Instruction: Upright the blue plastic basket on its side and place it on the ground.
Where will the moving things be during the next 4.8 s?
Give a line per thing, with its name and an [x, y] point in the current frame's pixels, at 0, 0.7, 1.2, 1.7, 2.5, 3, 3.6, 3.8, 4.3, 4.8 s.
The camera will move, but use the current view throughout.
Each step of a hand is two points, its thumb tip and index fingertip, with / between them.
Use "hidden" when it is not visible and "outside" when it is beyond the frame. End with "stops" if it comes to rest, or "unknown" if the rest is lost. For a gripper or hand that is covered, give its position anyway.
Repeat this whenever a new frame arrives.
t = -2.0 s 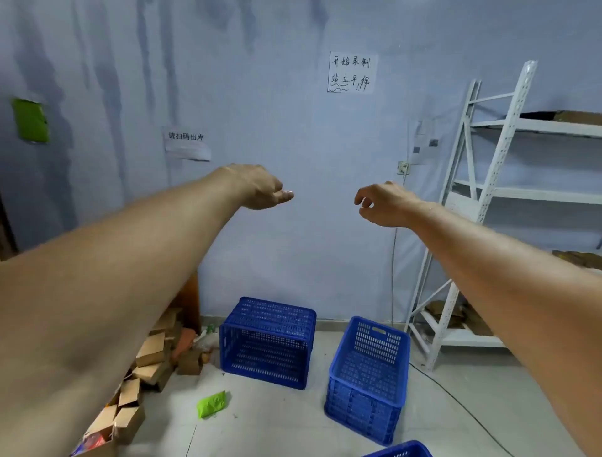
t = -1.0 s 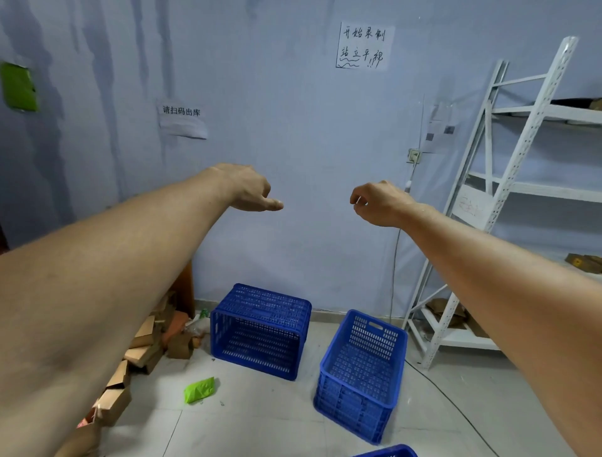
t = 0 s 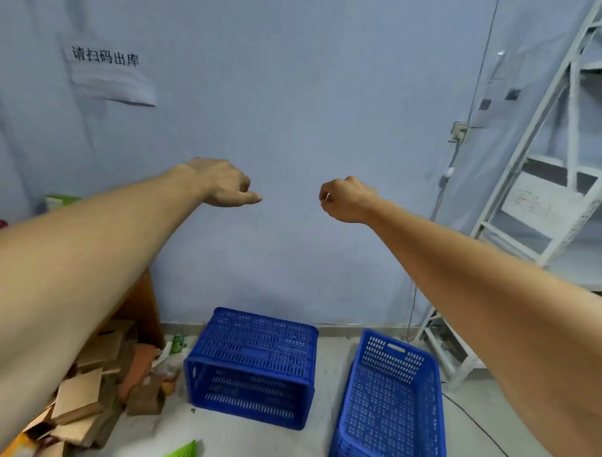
blue plastic basket: [252, 367] [252, 367] [252, 367] [255, 364] [269, 344] [277, 374] [269, 360] stops
left hand: [260, 196]/[238, 197] [239, 241]/[227, 248] [211, 336]/[207, 336] [197, 368]/[192, 356] [223, 313]/[220, 309] [233, 316]/[233, 313] [241, 303]/[238, 306] [254, 347]/[248, 351] [247, 378]/[251, 376] [271, 349]/[270, 355]
right hand: [329, 199]/[322, 203] [290, 253]/[288, 257] [304, 353]/[304, 353] [302, 389]/[317, 377] [326, 325]/[328, 326] [328, 319]/[332, 320] [308, 311]/[307, 311] [295, 349]/[292, 351] [287, 373]/[282, 374] [308, 354]/[302, 357]

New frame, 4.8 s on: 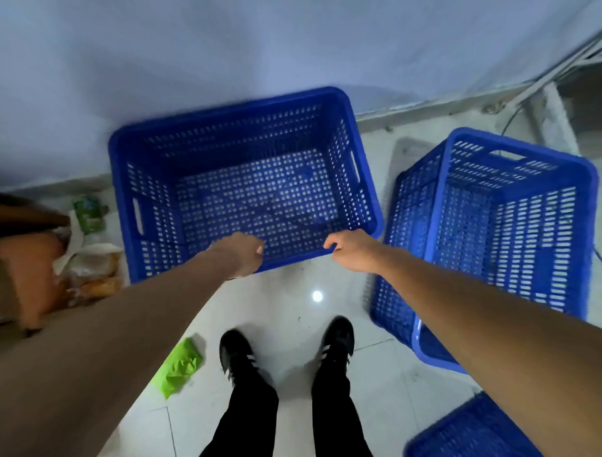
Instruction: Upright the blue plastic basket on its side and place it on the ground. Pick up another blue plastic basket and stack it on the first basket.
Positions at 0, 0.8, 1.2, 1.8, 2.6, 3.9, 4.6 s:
blue plastic basket: [484, 243] [484, 243] [484, 243] [496, 251] [509, 243] [447, 121] [180, 153]
left hand: [254, 251]/[254, 255] [529, 276]/[518, 269] [567, 256]/[556, 250] [528, 156]/[526, 154] [541, 156]/[523, 156] outside/[214, 41] outside
right hand: [342, 251]/[326, 247] [559, 367]/[539, 355] [561, 378]/[544, 374] [513, 366]/[503, 368] [538, 376]/[543, 389] outside [390, 35]/[396, 31]

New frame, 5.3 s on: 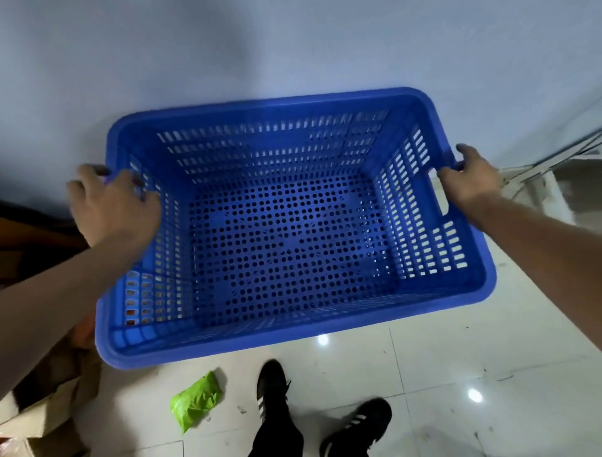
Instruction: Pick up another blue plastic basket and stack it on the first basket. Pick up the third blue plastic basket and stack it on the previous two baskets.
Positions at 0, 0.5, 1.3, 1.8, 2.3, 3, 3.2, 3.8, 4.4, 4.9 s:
blue plastic basket: [293, 231] [239, 191] [239, 191] [239, 191] [239, 191] [239, 191] [239, 191] [239, 191] [239, 191] hidden
left hand: [146, 194]/[138, 192] [502, 256]/[481, 240] outside outside outside outside outside outside unknown
right hand: [441, 169]/[454, 152] outside outside outside outside outside outside outside unknown

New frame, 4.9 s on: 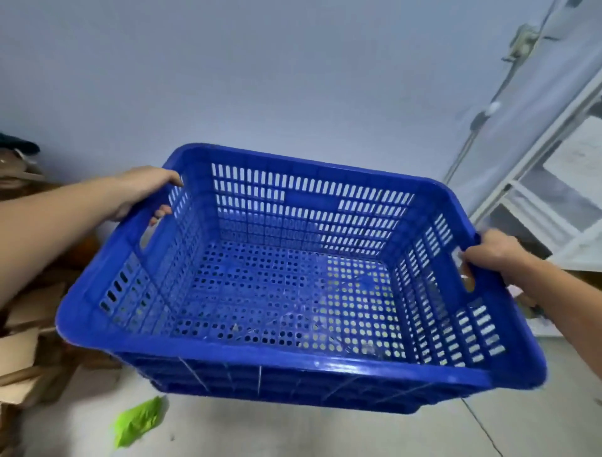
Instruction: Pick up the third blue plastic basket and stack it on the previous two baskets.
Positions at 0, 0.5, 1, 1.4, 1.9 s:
blue plastic basket: [296, 283] [250, 228] [240, 212] [249, 202] [245, 201]
left hand: [182, 182]/[177, 195] [152, 168]/[140, 174] [162, 170]/[152, 173] [179, 167]/[169, 167] [171, 166]/[162, 166]
right hand: [466, 262]/[470, 260] [369, 205]/[370, 199] [334, 196]/[337, 194] [342, 191]/[349, 190] [337, 189]/[343, 189]

